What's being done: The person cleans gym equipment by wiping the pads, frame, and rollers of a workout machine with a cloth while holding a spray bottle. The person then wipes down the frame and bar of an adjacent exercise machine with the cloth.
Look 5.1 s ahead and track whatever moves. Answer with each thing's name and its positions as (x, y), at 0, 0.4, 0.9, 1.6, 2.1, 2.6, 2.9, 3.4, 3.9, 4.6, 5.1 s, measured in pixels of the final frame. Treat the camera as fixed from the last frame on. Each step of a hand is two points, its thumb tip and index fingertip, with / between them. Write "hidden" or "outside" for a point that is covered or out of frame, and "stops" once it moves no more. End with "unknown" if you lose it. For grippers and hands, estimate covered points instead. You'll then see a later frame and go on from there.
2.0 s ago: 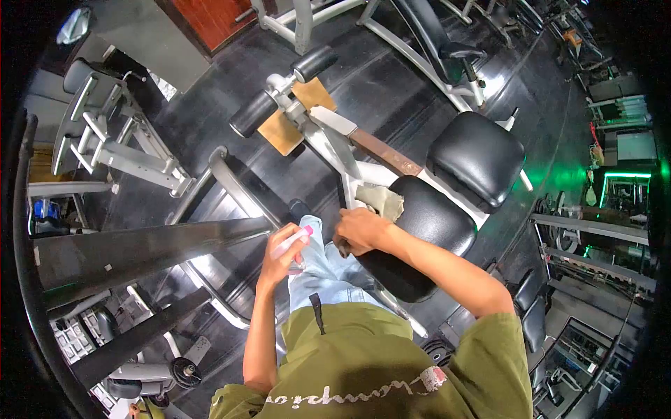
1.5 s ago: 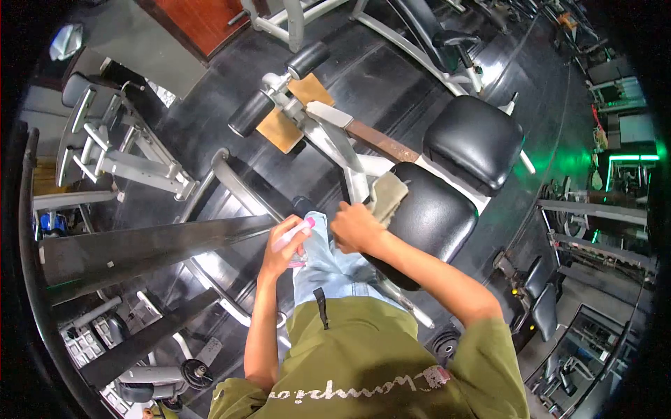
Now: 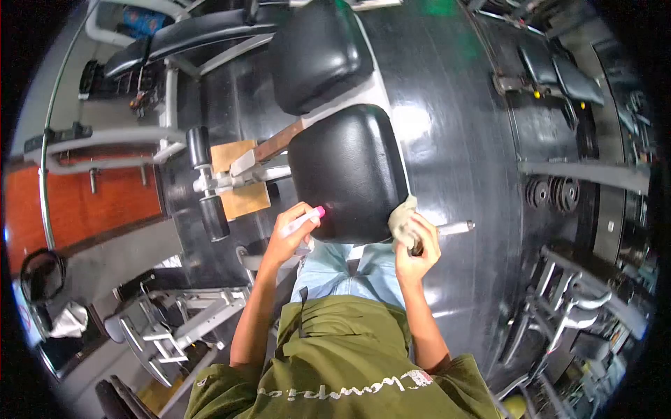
clear spray bottle with pink nozzle: (301, 225) (301, 227) (300, 227) (311, 235) (327, 237) (369, 263) (397, 279) (406, 280) (409, 292) (393, 292) (381, 296)
beige cleaning cloth: (405, 223) (396, 239) (338, 256) (401, 254) (397, 197) (431, 203) (484, 177) (451, 219) (455, 227) (414, 226) (429, 239)
left hand: (316, 216)/(316, 222) (309, 212)/(310, 219) (306, 211)/(310, 218) (328, 229)/(325, 233) (341, 217)/(345, 229) (372, 245)/(377, 251) (412, 250)/(411, 257) (411, 251)/(409, 255) (399, 274)/(409, 273) (375, 276)/(389, 272) (356, 286)/(371, 276)
right hand: (401, 230)/(406, 218) (373, 239)/(393, 241) (349, 257)/(364, 255) (409, 253)/(422, 247) (405, 208)/(396, 191) (437, 196)/(422, 188) (485, 179)/(473, 173) (457, 217)/(440, 214) (466, 226)/(450, 228) (381, 246)/(365, 242) (446, 237)/(423, 245)

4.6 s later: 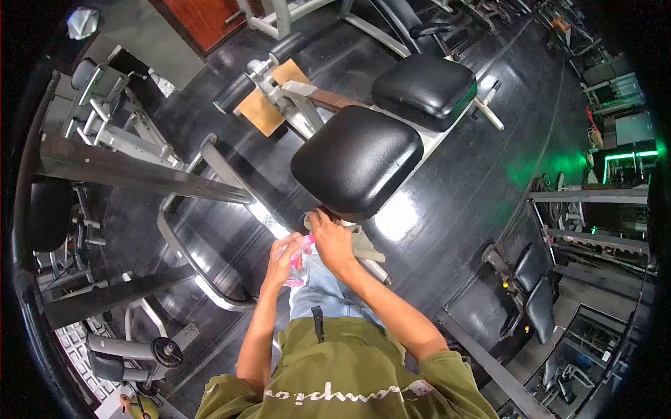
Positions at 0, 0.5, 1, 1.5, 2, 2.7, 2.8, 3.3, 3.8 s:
clear spray bottle with pink nozzle: (295, 262) (285, 254) (309, 297) (313, 311) (314, 311) (304, 317) (303, 317) (316, 312) (320, 313)
beige cleaning cloth: (354, 241) (356, 258) (364, 241) (364, 246) (395, 288) (365, 265) (377, 273) (372, 271) (376, 277)
left hand: (299, 236)/(308, 247) (280, 225)/(294, 234) (303, 269)/(315, 277) (309, 285)/(321, 291) (309, 287)/(322, 291) (289, 296)/(305, 296) (289, 295)/(306, 297) (308, 288)/(319, 292) (320, 288)/(328, 291)
right hand: (320, 228)/(314, 213) (367, 270)/(349, 256) (363, 244)/(358, 237) (366, 247)/(358, 234) (399, 292)/(389, 282) (374, 275)/(368, 271) (387, 281)/(378, 279) (386, 280)/(370, 274) (387, 262)/(383, 249)

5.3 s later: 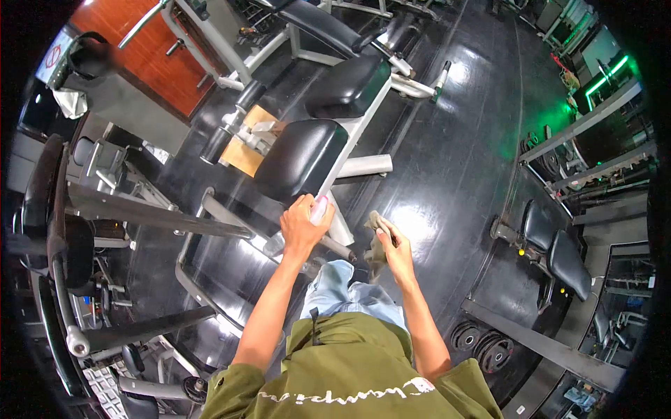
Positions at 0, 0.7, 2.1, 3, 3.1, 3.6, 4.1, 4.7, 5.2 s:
clear spray bottle with pink nozzle: (304, 222) (288, 209) (311, 209) (364, 154) (360, 148) (348, 135) (323, 93) (321, 100) (312, 101)
beige cleaning cloth: (376, 241) (330, 205) (354, 171) (392, 96) (389, 99) (392, 97) (396, 95) (400, 103) (370, 92)
left hand: (329, 202)/(313, 208) (297, 188)/(301, 200) (308, 182)/(314, 195) (357, 125)/(361, 139) (352, 120)/(357, 134) (342, 109)/(349, 123) (323, 64)/(335, 81) (364, 79)/(350, 90) (332, 97)/(332, 86)
right hand: (378, 229)/(379, 216) (328, 208)/(332, 197) (353, 161)/(351, 150) (386, 96)/(386, 89) (383, 102)/(383, 96) (389, 96)/(392, 90) (400, 93)/(396, 84) (401, 87)/(397, 85) (364, 100)/(363, 88)

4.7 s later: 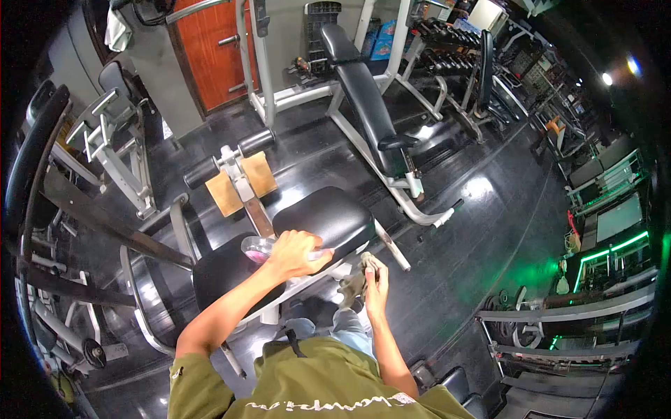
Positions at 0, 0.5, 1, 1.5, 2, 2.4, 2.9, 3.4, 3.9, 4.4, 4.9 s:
clear spray bottle with pink nozzle: (275, 250) (264, 251) (261, 253) (260, 251) (261, 249) (266, 242) (281, 209) (277, 216) (269, 210) (250, 197) (235, 206)
beige cleaning cloth: (358, 279) (334, 256) (376, 236) (333, 263) (378, 223) (369, 238) (348, 193) (372, 216) (337, 190) (347, 191) (302, 185)
left hand: (329, 251)/(312, 250) (287, 254)/(292, 244) (287, 260)/(285, 250) (284, 255)/(281, 245) (286, 252)/(285, 245) (293, 251)/(292, 240) (297, 205)/(294, 201) (297, 214)/(290, 208) (284, 208)/(281, 199) (259, 187)/(257, 187) (243, 194)/(243, 194)
right hand: (369, 264)/(369, 255) (323, 261)/(328, 249) (371, 239)/(374, 233) (331, 269)/(332, 261) (378, 215)/(380, 214) (375, 227)/(377, 222) (347, 191)/(346, 189) (368, 212)/(368, 213) (335, 186)/(335, 188) (330, 186)/(330, 189) (294, 214)/(295, 219)

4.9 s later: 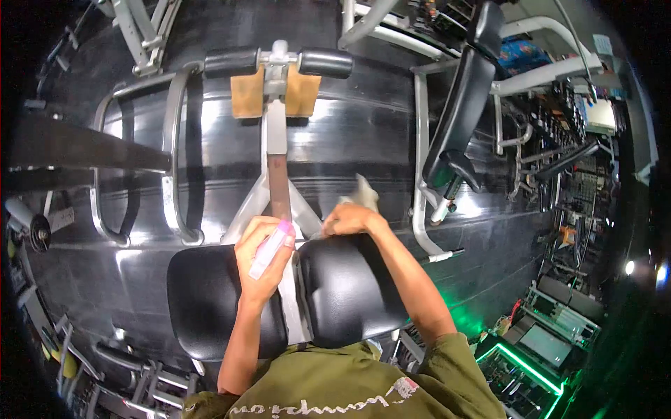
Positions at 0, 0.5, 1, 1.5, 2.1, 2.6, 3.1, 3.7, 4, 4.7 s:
clear spray bottle with pink nozzle: (268, 249) (258, 244) (248, 237) (255, 229) (273, 230) (289, 239) (301, 253) (287, 257) (305, 251) (318, 270)
beige cleaning cloth: (360, 196) (354, 226) (298, 236) (300, 250) (317, 259) (343, 250) (367, 254) (404, 264) (395, 248) (384, 237)
left hand: (289, 234)/(289, 229) (280, 229)/(276, 221) (264, 220)/(266, 214) (271, 214)/(271, 214) (291, 221)/(288, 216) (308, 233)/(306, 223) (323, 251)/(321, 238) (356, 266)/(336, 256) (369, 260)/(349, 251) (342, 289)/(334, 273)
right hand: (330, 231)/(326, 231) (348, 228)/(345, 228) (297, 244)/(293, 241) (302, 257)/(298, 253) (317, 294)/(311, 288) (339, 275)/(332, 266) (360, 276)/(357, 268) (394, 280)/(393, 272) (393, 251)/(393, 245) (384, 242)/(382, 235)

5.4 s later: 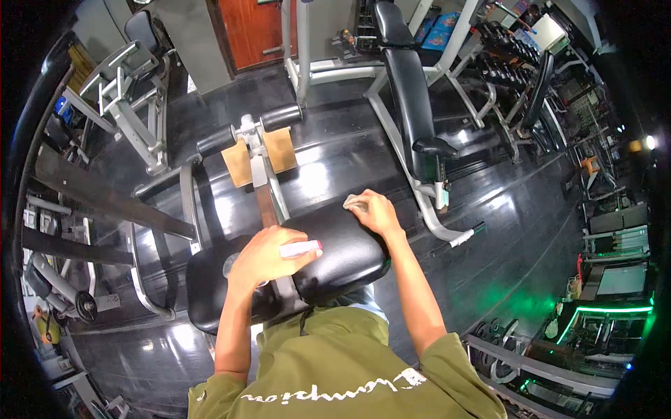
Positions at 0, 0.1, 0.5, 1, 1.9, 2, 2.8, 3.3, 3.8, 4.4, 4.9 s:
clear spray bottle with pink nozzle: (281, 255) (283, 261) (295, 293) (328, 350) (249, 322) stops
beige cleaning cloth: (354, 203) (356, 213) (386, 238) (384, 257) (369, 263) (368, 282) (349, 266) (317, 271) (347, 282) (321, 277) (344, 291)
left hand: (319, 251)/(299, 255) (321, 258)/(301, 261) (326, 282)/(310, 292) (336, 323)/(335, 329) (261, 281)/(268, 287) (262, 275)/(266, 287) (255, 266)/(263, 281) (256, 269)/(263, 282) (253, 266)/(261, 280) (253, 266)/(262, 278) (258, 272)/(262, 286)
right hand: (352, 205)/(349, 202) (356, 218)/(354, 213) (383, 242)/(380, 235) (386, 262)/(379, 257) (341, 261)/(340, 254) (320, 278)/(318, 271) (329, 238)/(328, 232) (318, 276)/(312, 271) (296, 292)/(295, 288) (296, 280)/(295, 275) (345, 296)/(337, 287)

